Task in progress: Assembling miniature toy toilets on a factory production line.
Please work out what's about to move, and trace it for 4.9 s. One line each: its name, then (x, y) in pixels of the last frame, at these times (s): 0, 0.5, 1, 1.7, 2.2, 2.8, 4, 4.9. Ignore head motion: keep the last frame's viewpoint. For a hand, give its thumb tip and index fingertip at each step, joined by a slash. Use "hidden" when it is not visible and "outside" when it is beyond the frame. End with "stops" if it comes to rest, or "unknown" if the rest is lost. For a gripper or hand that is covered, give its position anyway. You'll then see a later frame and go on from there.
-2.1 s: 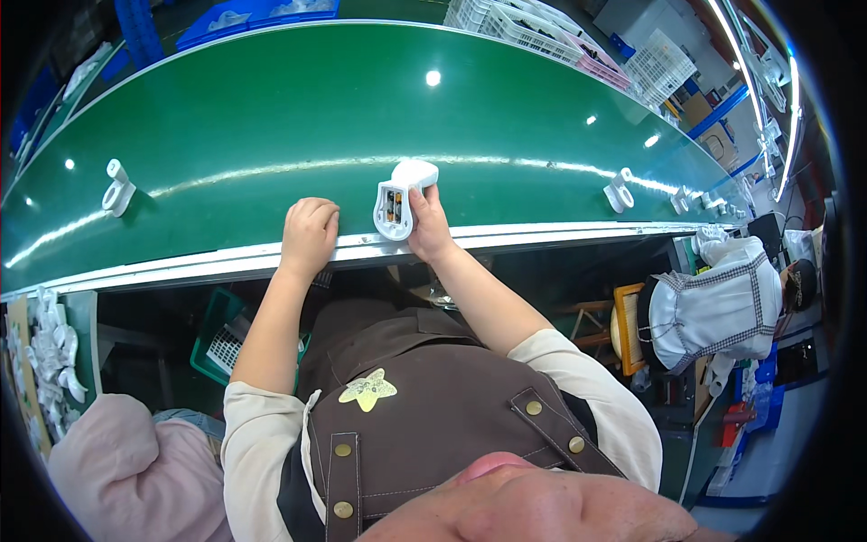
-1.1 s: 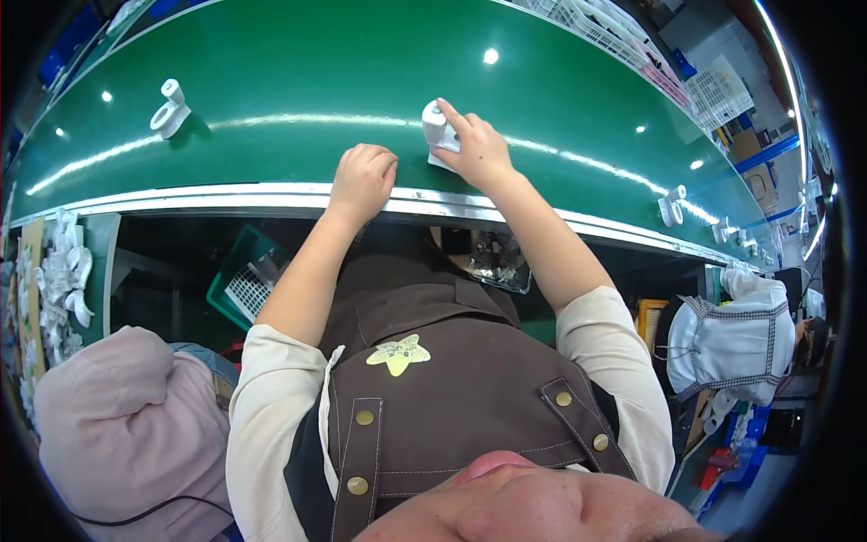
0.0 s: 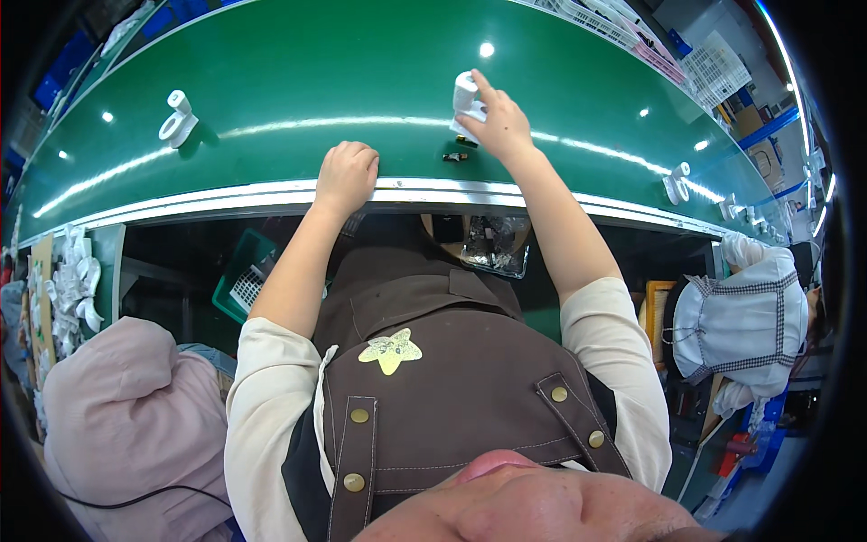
white miniature toy toilet: (467, 106) (544, 132) (554, 136) (577, 139) stops
white miniature toy toilet: (177, 121) (177, 121) (177, 121) (177, 121) (177, 121) (220, 103) (282, 115) (301, 116)
black and gold battery: (466, 141) (466, 141) (503, 143) (487, 115) (324, 135) hidden hidden hidden
black and gold battery with tape: (455, 157) (455, 157) (469, 144) (485, 128) (329, 138) hidden hidden hidden
left hand: (374, 160)/(374, 159) (391, 159)/(390, 155) (487, 152)/(493, 143) (481, 122)/(483, 123) (315, 120)/(321, 124) (207, 123)/(199, 112) (362, 140)/(362, 124) (374, 153)/(368, 120)
right hand: (462, 120)/(474, 74) (530, 132)/(565, 110) (524, 159)/(557, 130) (540, 157)/(568, 137) (506, 220)/(417, 235) (376, 473)/outside (384, 125)/(386, 114) (399, 126)/(388, 118)

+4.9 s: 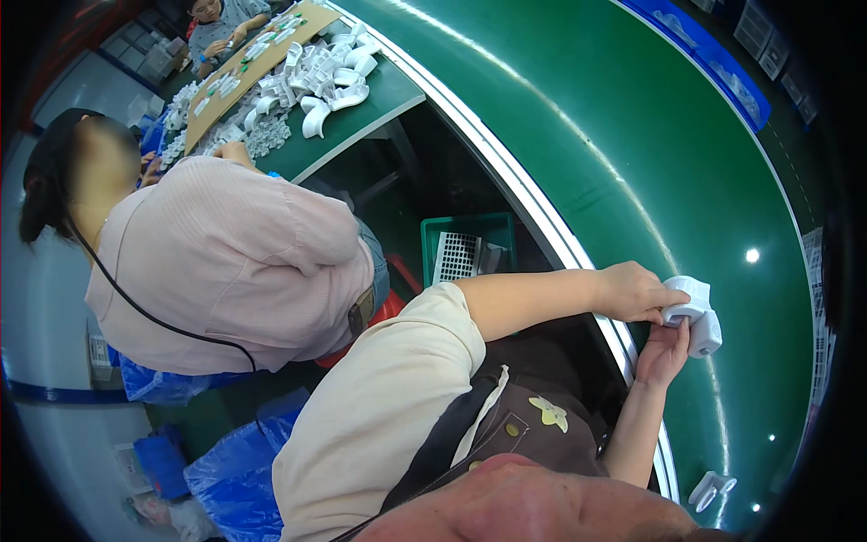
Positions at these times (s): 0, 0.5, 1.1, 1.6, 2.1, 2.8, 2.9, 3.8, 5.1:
white miniature toy toilet: (692, 312) (699, 349) (740, 392) (747, 421) (746, 416) (733, 408) (734, 409) (681, 348) (692, 319)
black and gold battery: hidden hidden (662, 297) (654, 302) (670, 315) (654, 327) (652, 325) (664, 311) (656, 294)
left hand: (654, 322)/(683, 301) (653, 343)/(668, 335) (657, 301)/(667, 289) (653, 308)/(656, 299) (658, 316)/(661, 312) (643, 319)/(658, 320) (641, 324)/(655, 321) (652, 329)/(664, 300) (643, 302)/(648, 290)
right hand: (686, 321)/(687, 299) (695, 323)/(687, 305) (689, 333)/(681, 288) (685, 339)/(670, 292) (684, 342)/(672, 281) (677, 325)/(653, 300) (679, 325)/(653, 297) (685, 319)/(663, 291) (652, 305)/(673, 287)

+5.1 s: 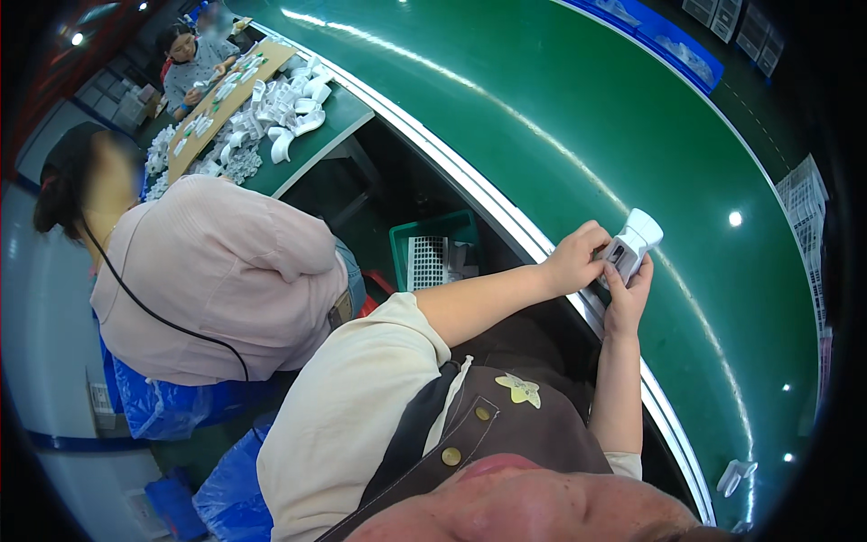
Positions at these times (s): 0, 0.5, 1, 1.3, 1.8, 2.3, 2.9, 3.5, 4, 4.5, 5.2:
white miniature toy toilet: (630, 245) (637, 256) (634, 254) (635, 250) (632, 245) (628, 255) (608, 259) (604, 253) (602, 264) (620, 265) (640, 273)
black and gold battery: (615, 253) (632, 262) (640, 260) (633, 258) (630, 249) (632, 255) (619, 269) (608, 269) hidden hidden (628, 273)
black and gold battery with tape: hidden hidden hidden hidden (604, 238) (616, 254) (609, 251) (614, 257) hidden hidden (635, 278)
left hand: (603, 263)/(606, 250) (617, 274)/(621, 254) (575, 206)/(583, 199) (609, 231)/(618, 213) (615, 250)/(624, 226) (602, 257)/(608, 236) (590, 234)/(593, 224) (598, 251)/(606, 245) (604, 258)/(611, 248) (609, 294)/(622, 246) (605, 293)/(628, 245)
right hand: (612, 263)/(633, 245) (626, 265)/(639, 249) (629, 260)/(639, 248) (634, 256)/(638, 239) (654, 261)/(640, 239) (641, 264)/(632, 239) (626, 266)/(622, 236) (619, 258)/(615, 235) (615, 264)/(614, 242) (627, 261)/(614, 246) (659, 280)/(657, 259)

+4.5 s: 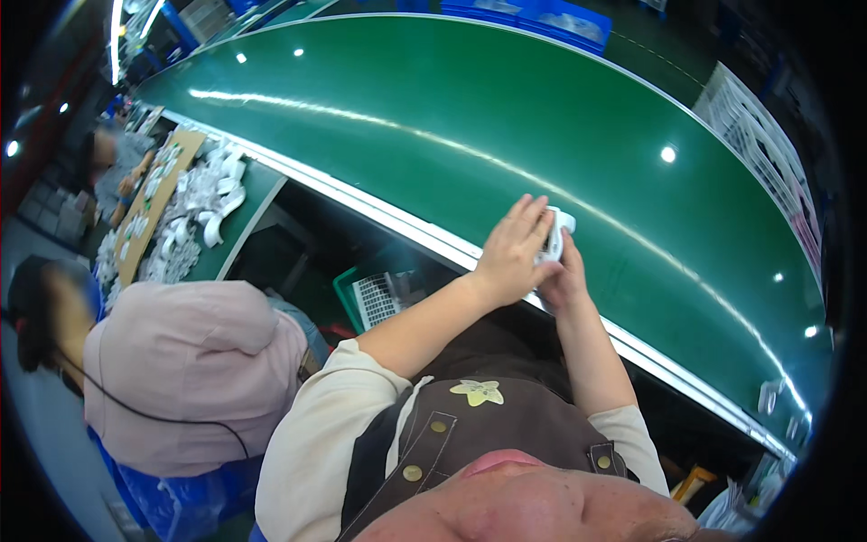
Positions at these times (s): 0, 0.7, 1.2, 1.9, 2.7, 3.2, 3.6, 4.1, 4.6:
white miniature toy toilet: (555, 234) (566, 235) (606, 249) (577, 208) (626, 226) (637, 239) (641, 241) (687, 275) (675, 303)
black and gold battery: hidden (562, 237) (610, 248) hidden hidden hidden (624, 270) (624, 270) (534, 229)
black and gold battery with tape: hidden (570, 239) (617, 251) (609, 257) (597, 266) (597, 266) (597, 266) (597, 266) hidden
left hand: (553, 265)/(548, 216) (551, 266)/(553, 213) (551, 261)/(556, 216) (543, 248)/(545, 212) (529, 238)/(535, 211) (530, 244)/(539, 224) (530, 249)/(539, 235) (558, 271)/(571, 252) (642, 294)/(641, 290)
right hand: (562, 228)/(545, 220) (599, 232)/(591, 215) (644, 250)/(623, 221) (582, 228)/(611, 187) (616, 227)/(653, 198) (627, 236)/(659, 213) (616, 251)/(642, 216) (676, 275)/(710, 260) (668, 313)/(697, 300)

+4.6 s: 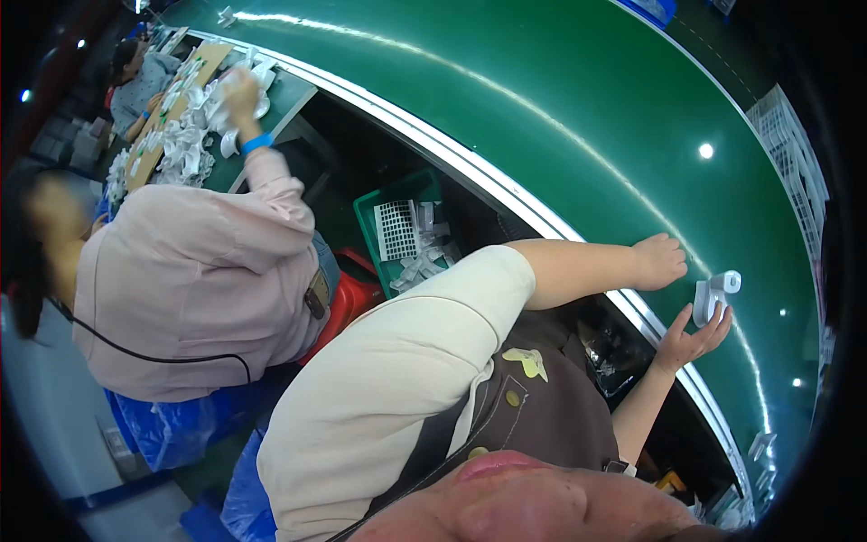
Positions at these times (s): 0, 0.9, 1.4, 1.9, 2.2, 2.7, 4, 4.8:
white miniature toy toilet: (714, 297) (727, 311) stops
white miniature toy toilet: hidden (393, 57) (402, 58) (582, 225) (602, 237) (612, 233) (618, 222) hidden
black and gold battery: (597, 180) (426, 87) (490, 117) (580, 174) (609, 193) (612, 194) hidden hidden
left hand: (670, 277)/(669, 273) (446, 78)/(441, 87) (410, 60)/(387, 43) (580, 211)/(585, 200) (613, 224)/(605, 220) (594, 204)/(604, 206) (605, 231)/(610, 225) (583, 233)/(585, 231)
right hand: (692, 305)/(722, 301) (694, 305)/(715, 294) (686, 301)/(705, 287) (590, 250)/(585, 207) (606, 256)/(584, 217) (633, 238)/(597, 216) (649, 221)/(615, 197) unknown

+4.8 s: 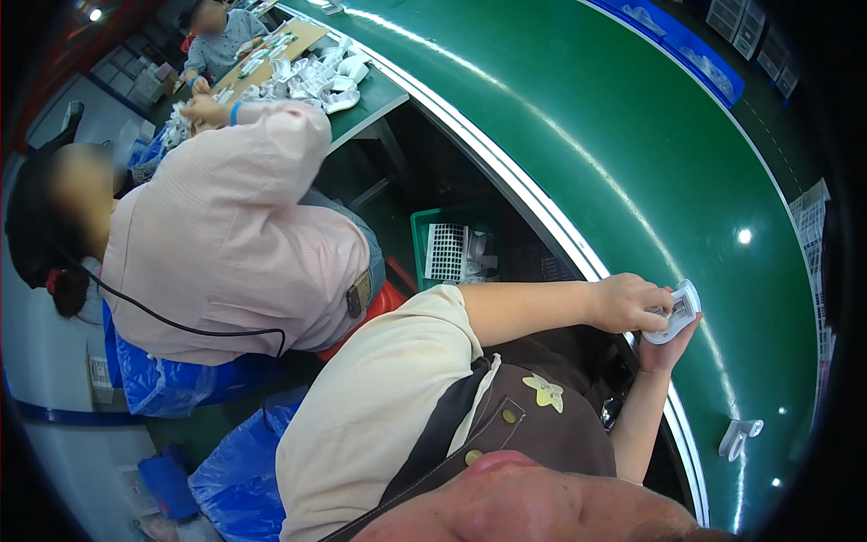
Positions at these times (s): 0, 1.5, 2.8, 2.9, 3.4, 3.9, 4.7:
white miniature toy toilet: hidden (669, 317) (677, 308) (675, 300) (674, 304) (702, 333) (697, 331)
black and gold battery: hidden (660, 309) hidden hidden hidden (690, 327) (686, 323)
black and gold battery with tape: hidden (652, 286) hidden hidden hidden (693, 335) (689, 330)
left hand: (650, 326)/(653, 326) (649, 304)/(671, 284) (648, 327)/(679, 305) (648, 316)/(676, 294) (646, 322)/(669, 291) (651, 314)/(672, 287) (652, 308)/(672, 289)

